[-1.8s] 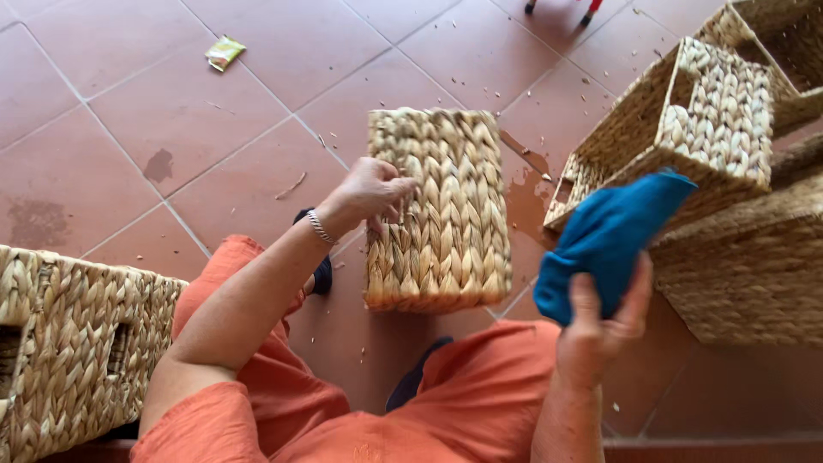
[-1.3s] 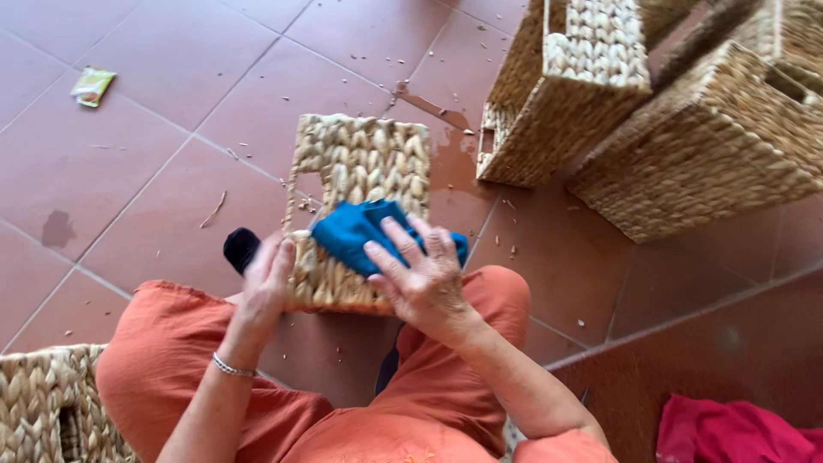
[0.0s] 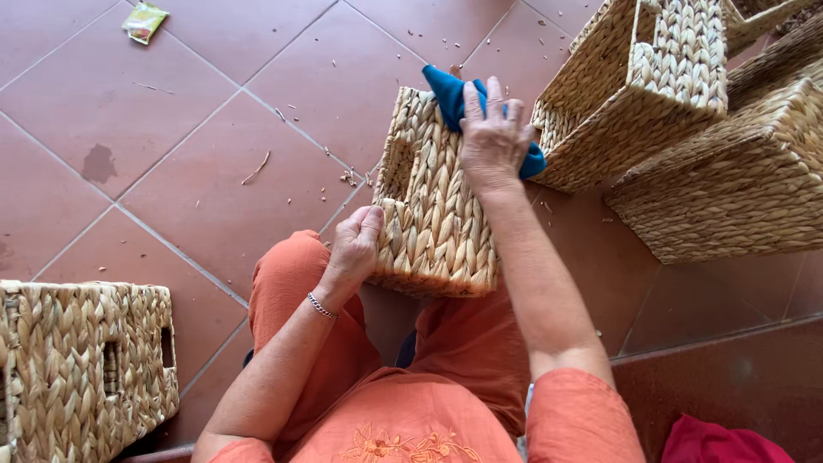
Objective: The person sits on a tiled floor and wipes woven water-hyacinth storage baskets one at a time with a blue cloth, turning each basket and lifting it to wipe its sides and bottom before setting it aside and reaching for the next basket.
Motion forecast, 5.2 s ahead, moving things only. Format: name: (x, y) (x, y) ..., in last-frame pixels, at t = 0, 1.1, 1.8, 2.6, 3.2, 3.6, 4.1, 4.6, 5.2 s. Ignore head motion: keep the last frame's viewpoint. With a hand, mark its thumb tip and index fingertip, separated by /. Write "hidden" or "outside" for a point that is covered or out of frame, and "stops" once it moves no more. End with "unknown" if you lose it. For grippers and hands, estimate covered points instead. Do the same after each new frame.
blue cloth: (476, 118) (434, 275) (447, 213) (439, 220) (468, 133) (431, 273) (455, 132) (466, 176) (456, 252)
woven water-hyacinth basket: (437, 195) (403, 210) (396, 211) (400, 213) (404, 231) (423, 218) (432, 213) (440, 208) (442, 198)
left hand: (376, 211)/(388, 223) (343, 224)/(353, 218) (343, 223)/(348, 221) (340, 225)/(350, 228) (344, 233)/(361, 235) (350, 230)/(372, 230) (371, 214)/(390, 218) (391, 212)/(396, 231) (382, 204)/(396, 215)
right hand: (475, 118)/(468, 78) (419, 302)/(414, 268) (429, 238)/(429, 200) (416, 245)/(417, 210) (453, 123)/(458, 87) (410, 306)/(402, 275) (443, 145)/(432, 106) (463, 178)/(449, 157) (461, 276)/(438, 250)

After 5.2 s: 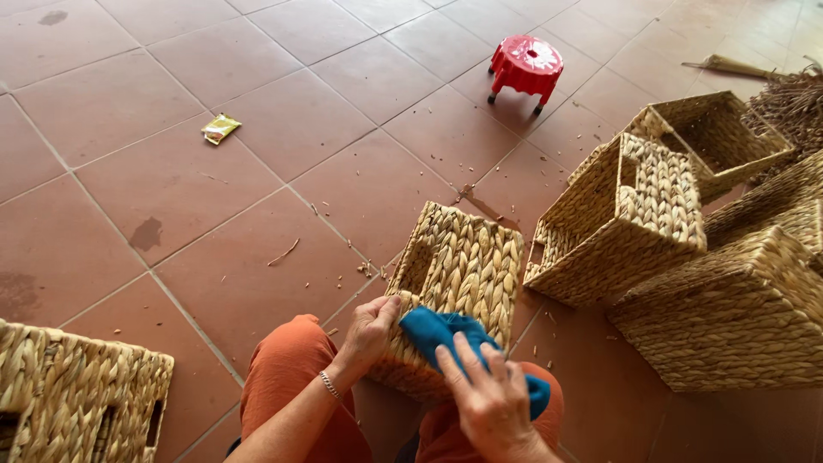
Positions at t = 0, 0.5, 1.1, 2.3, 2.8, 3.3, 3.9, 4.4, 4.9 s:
blue cloth: (463, 350) (486, 236) (492, 240) (449, 327) (469, 236) (460, 311) (448, 350) (481, 303) (445, 317)
woven water-hyacinth basket: (453, 296) (439, 301) (439, 301) (436, 292) (426, 297) (436, 297) (434, 303) (443, 320) (419, 308)
left hand: (396, 295)/(407, 307) (387, 297)/(398, 313) (390, 299)/(401, 312) (383, 297)/(401, 310) (386, 293)/(394, 305) (398, 314)/(412, 323) (393, 304)/(400, 291) (401, 256)/(407, 285) (342, 308)/(354, 323)
right hand: (466, 376)/(445, 346) (480, 247)/(472, 223) (489, 237)/(482, 217) (439, 352)/(425, 319) (460, 237)/(458, 216) (465, 327)/(448, 300) (446, 383)/(429, 350) (495, 333)/(497, 306) (452, 346)/(454, 316)

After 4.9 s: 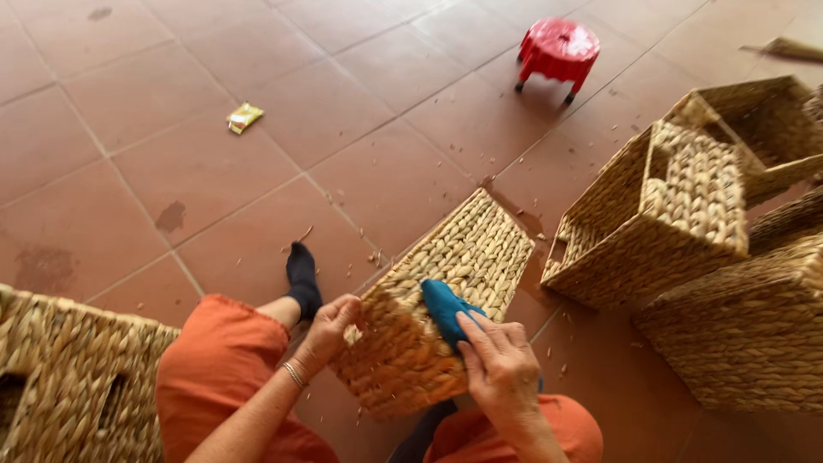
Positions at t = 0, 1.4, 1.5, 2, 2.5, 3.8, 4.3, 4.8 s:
blue cloth: (455, 318) (464, 227) (450, 238) (405, 303) (376, 371) (483, 254) (370, 389) (444, 240)
woven water-hyacinth basket: (431, 306) (411, 320) (409, 323) (423, 306) (429, 300) (411, 318) (419, 307) (414, 322)
left hand: (354, 301)/(366, 316) (337, 326)/(337, 348) (333, 320)/(336, 341) (336, 325)/(335, 344) (336, 332)/(338, 350) (333, 339)/(334, 355) (328, 332)/(331, 351) (327, 331)/(325, 361)
right hand: (462, 348)/(464, 317) (448, 229)/(449, 204) (431, 240)/(432, 219) (409, 311)/(391, 294) (372, 396)/(353, 374) (481, 261)/(476, 238) (364, 417)/(343, 401) (439, 245)/(429, 223)

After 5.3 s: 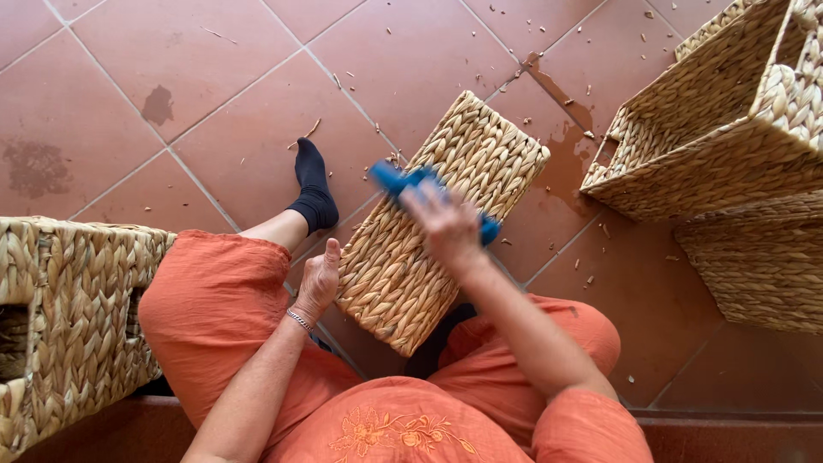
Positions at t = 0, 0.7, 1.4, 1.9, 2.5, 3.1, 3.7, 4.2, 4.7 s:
blue cloth: (424, 197) (383, 307) (422, 293) (514, 163) (427, 265) (498, 147) (449, 221) (442, 220) (457, 199)
woven water-hyacinth basket: (440, 221) (443, 204) (441, 215) (434, 215) (441, 216) (427, 226) (436, 222) stops
left hand: (335, 235)/(334, 270) (333, 232)/(356, 250) (344, 239)/(345, 256) stops
right hand: (426, 201)/(401, 185) (387, 343)/(361, 322) (414, 321)/(401, 301) (504, 168)/(501, 143) (429, 281)/(411, 269) (526, 149)/(523, 123) (458, 238)/(476, 222) (443, 246)/(458, 223) (445, 235)/(477, 194)

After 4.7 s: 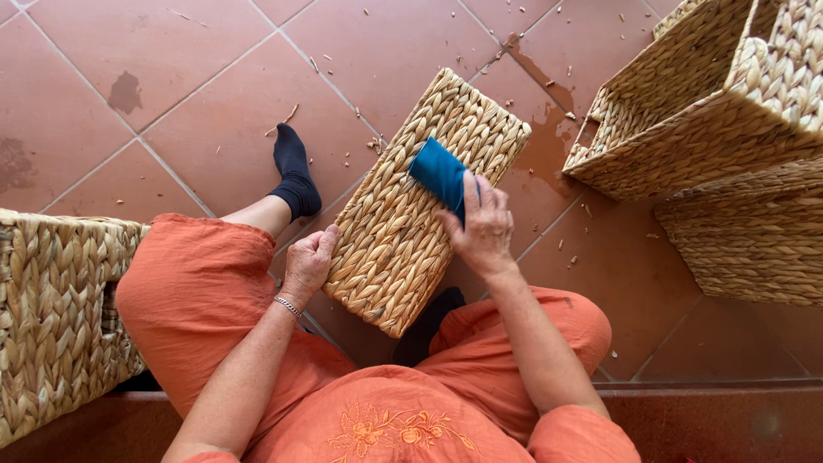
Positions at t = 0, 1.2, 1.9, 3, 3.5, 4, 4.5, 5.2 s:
blue cloth: (445, 177) (498, 107) (458, 105) (426, 209) (412, 281) (461, 183) (474, 152) (390, 222)
woven water-hyacinth basket: (424, 202) (420, 205) (421, 219) (428, 201) stops
left hand: (335, 227)/(335, 243) (329, 221)/(336, 238) (337, 233)/(343, 257) (334, 224)/(340, 248) (332, 229)/(345, 243) (333, 227)/(342, 248) (336, 233)/(345, 250) (331, 229)/(334, 261)
right hand: (434, 215)/(465, 172) (491, 114)/(515, 82) (465, 113)/(478, 82) (429, 238)/(450, 196) (439, 296)/(424, 274) (461, 214)/(482, 176) (483, 173)/(501, 137) (423, 231)/(402, 207)

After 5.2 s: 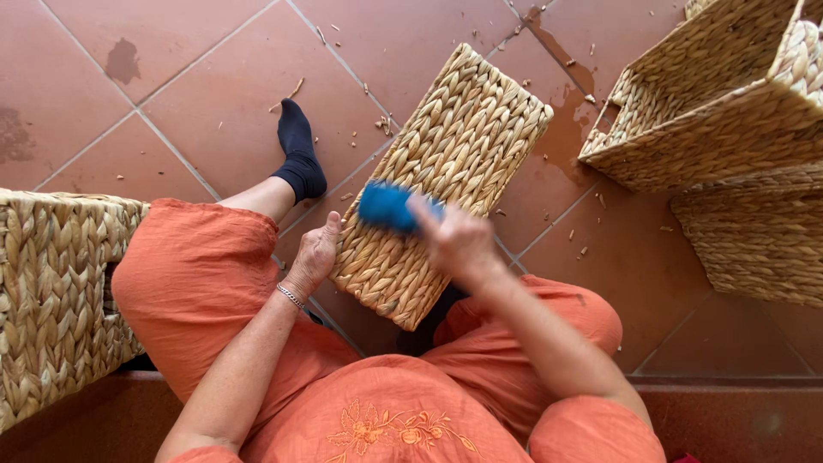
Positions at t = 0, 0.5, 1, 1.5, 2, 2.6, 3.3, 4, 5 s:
blue cloth: (396, 208) (407, 164) (489, 139) (398, 302) (512, 130) (499, 138) (520, 173) (510, 246) (559, 72)
woven water-hyacinth basket: (440, 184) (440, 183) (441, 180) (440, 178) (428, 183) (428, 186) (429, 197) (470, 137) (464, 205)
left hand: (335, 213)/(338, 244) (327, 206)/(348, 237) (348, 208)/(349, 235) (341, 213)/(348, 232) (337, 212)/(338, 235) (333, 222)/(338, 238) (424, 91)/(411, 133) (382, 147)/(396, 158) (372, 187)/(378, 206)
right hand: (431, 218)/(410, 193) (411, 195)/(421, 156) (495, 168)/(515, 132) (420, 333)/(416, 293) (504, 148)/(536, 121) (500, 164)/(529, 131) (527, 174)/(527, 160) (503, 273)/(528, 241) (556, 112)/(595, 83)

